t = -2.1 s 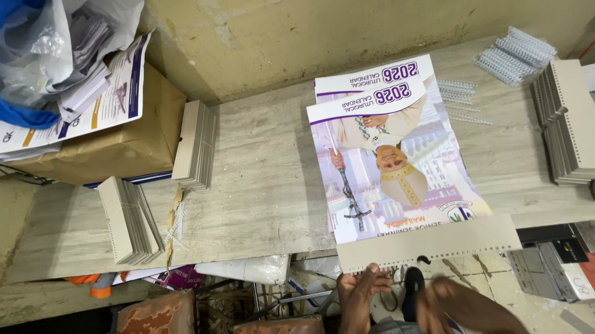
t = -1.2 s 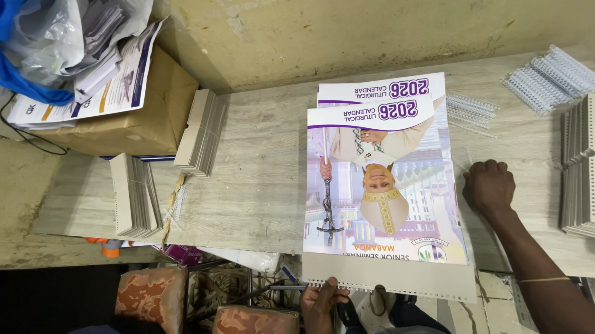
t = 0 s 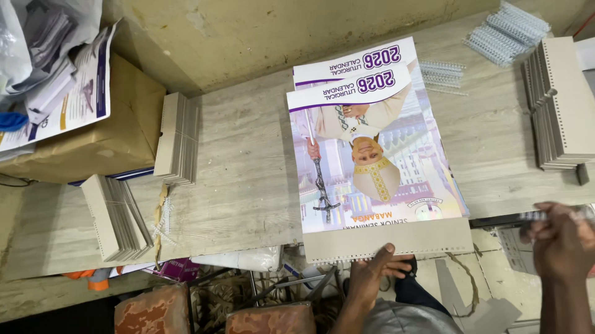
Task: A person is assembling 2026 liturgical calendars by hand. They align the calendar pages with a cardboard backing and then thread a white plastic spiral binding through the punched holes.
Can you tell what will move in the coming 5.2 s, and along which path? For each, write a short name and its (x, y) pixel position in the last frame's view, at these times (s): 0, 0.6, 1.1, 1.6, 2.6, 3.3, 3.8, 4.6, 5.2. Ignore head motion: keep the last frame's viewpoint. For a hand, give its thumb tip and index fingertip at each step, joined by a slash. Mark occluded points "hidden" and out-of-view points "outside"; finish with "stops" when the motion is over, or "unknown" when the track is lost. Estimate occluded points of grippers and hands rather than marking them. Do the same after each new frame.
2026 calendar with cardboard backing: (372, 167) (372, 167) (374, 168) (373, 170) (299, 192) (220, 137) (234, 135) stops
2026 calendar page set: (356, 63) (356, 63) (356, 63) (356, 63) (356, 63) (356, 63) (356, 63) (372, 126) (371, 121)
white spiral binding: (549, 215) (440, 257) (432, 250) (428, 250) (344, 273) (257, 179) (265, 180) stops
left hand: (394, 250)/(409, 267) (375, 245)/(403, 259) (401, 257)/(398, 262) (398, 253)/(404, 263) (260, 271)/(267, 286) (210, 183)/(218, 201) (357, 230)/(348, 222) (367, 231)/(351, 214) (393, 218)/(385, 199)
right hand: (554, 217)/(554, 242) (414, 257)/(411, 277) (409, 251)/(455, 277) (451, 247)/(449, 248) (366, 272)/(357, 299) (261, 177)/(267, 179) (320, 285)/(315, 286) (424, 204)/(419, 193) (418, 209)/(444, 216)

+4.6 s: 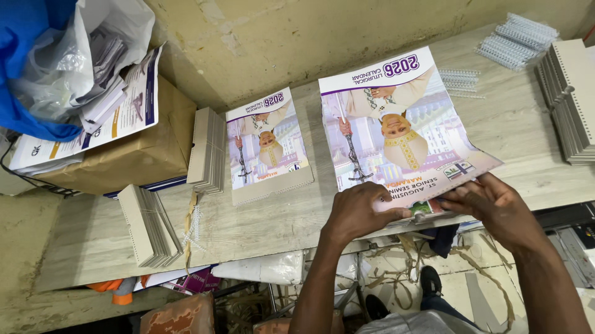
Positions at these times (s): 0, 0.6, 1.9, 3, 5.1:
2026 calendar page set: (398, 130) (398, 124) (393, 124) (413, 94) (407, 170)
punched cardboard backing strip: (580, 91) hidden hidden hidden (592, 96)
left hand: (409, 219)/(389, 208) (433, 206)/(420, 192) (424, 199)/(420, 197) (355, 144)/(359, 148) (363, 252)/(371, 254)
right hand: (462, 193)/(454, 185) (454, 202)/(482, 206) (445, 196)/(450, 172) (487, 107)/(484, 102) (581, 164)/(564, 126)

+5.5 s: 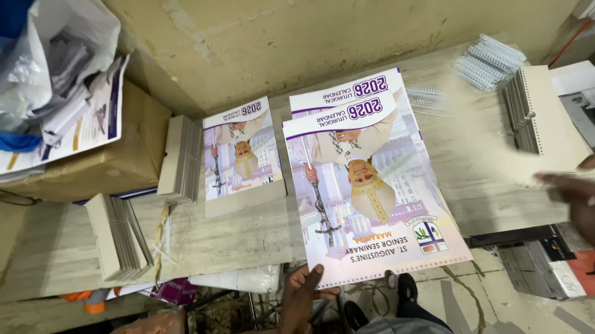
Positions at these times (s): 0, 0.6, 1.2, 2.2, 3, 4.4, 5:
2026 calendar page set: (370, 187) (358, 183) (360, 182) (367, 181) (363, 185) stops
punched cardboard backing strip: (539, 167) (407, 235) (407, 249) (395, 260) (398, 257) stops
white spiral binding: (428, 111) (428, 111) (428, 111) (434, 122) (356, 291) (347, 281) (349, 279)
left hand: (323, 269)/(331, 275) (306, 276)/(310, 297) (315, 280)/(324, 285) (318, 280)/(322, 276) (324, 282)/(330, 282) (333, 289)/(337, 294) (337, 284)/(328, 274)
right hand: (537, 203)/(517, 195) (486, 236)/(476, 232) (498, 245)/(486, 243) (432, 135)/(442, 130) (339, 297)/(337, 307) (370, 278)/(376, 287) (376, 268)/(379, 281)

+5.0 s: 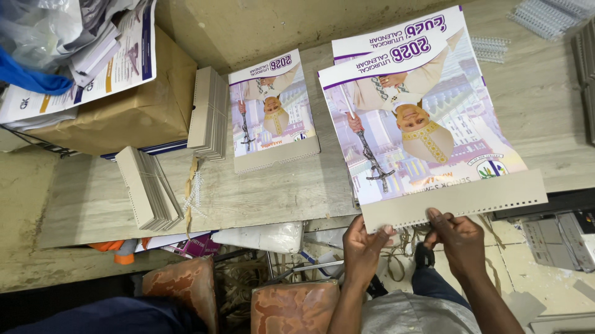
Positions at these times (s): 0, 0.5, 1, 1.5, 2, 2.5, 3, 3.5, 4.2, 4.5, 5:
2026 calendar page set: (418, 128) (413, 129) (400, 139) (404, 140) (404, 136) (411, 134) (408, 133) (410, 132) (411, 132) (417, 137) (260, 89)
punched cardboard backing strip: (453, 201) (440, 202) (417, 222) (417, 221) (422, 214) (426, 210) (421, 207) (423, 207) (422, 206) (434, 210) (265, 159)
white spiral binding: (402, 225) (400, 226) (373, 235) (374, 234) (377, 231) (378, 229) (376, 227) (379, 225) (377, 223) (387, 230) (232, 176)
white spiral binding: hidden (495, 39) (492, 75) (513, 120) (534, 113) (452, 240) (473, 219) (472, 219) (472, 219) (478, 227) (293, 167)
left hand: (388, 230)/(372, 224) (387, 222)/(402, 237) (359, 228)/(363, 247) (365, 227)/(371, 248) (416, 218)/(423, 230) (426, 212)/(436, 224) (430, 214)/(436, 228) (440, 224)/(434, 226) (438, 215)/(436, 222) (375, 224)/(374, 242) (222, 168)/(221, 171)
right hand: (431, 216)/(431, 229) (505, 59)/(494, 47) (511, 89)/(504, 86) (520, 109)/(537, 112) (532, 122)/(534, 122) (479, 245)/(464, 238) (467, 232)/(452, 219) (460, 224)/(449, 233) (507, 219)/(481, 234) (490, 219)/(498, 244) (304, 164)/(296, 170)

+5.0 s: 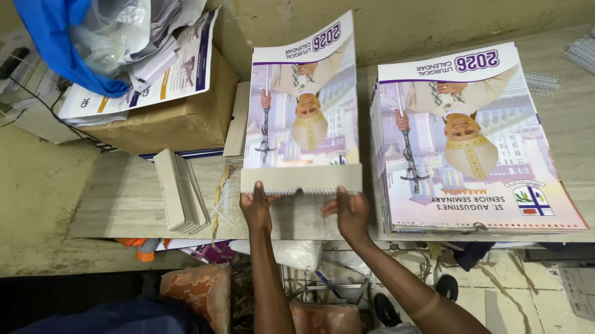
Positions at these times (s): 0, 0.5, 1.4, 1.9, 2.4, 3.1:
2026 calendar page set: (303, 111) (309, 128) stops
white spiral binding: (269, 194) (287, 182) stops
white spiral binding: (329, 191) (332, 177) stops
left hand: (260, 186)/(257, 188) (278, 180)/(258, 183) (428, 198)/(424, 204) (441, 223)/(435, 218) (431, 220)/(432, 220) (441, 227)/(431, 225)
right hand: (343, 190)/(333, 195) (342, 188)/(351, 184) (492, 271)/(472, 249) (502, 223)/(538, 232) (497, 225)/(488, 226) (499, 218)/(485, 227)

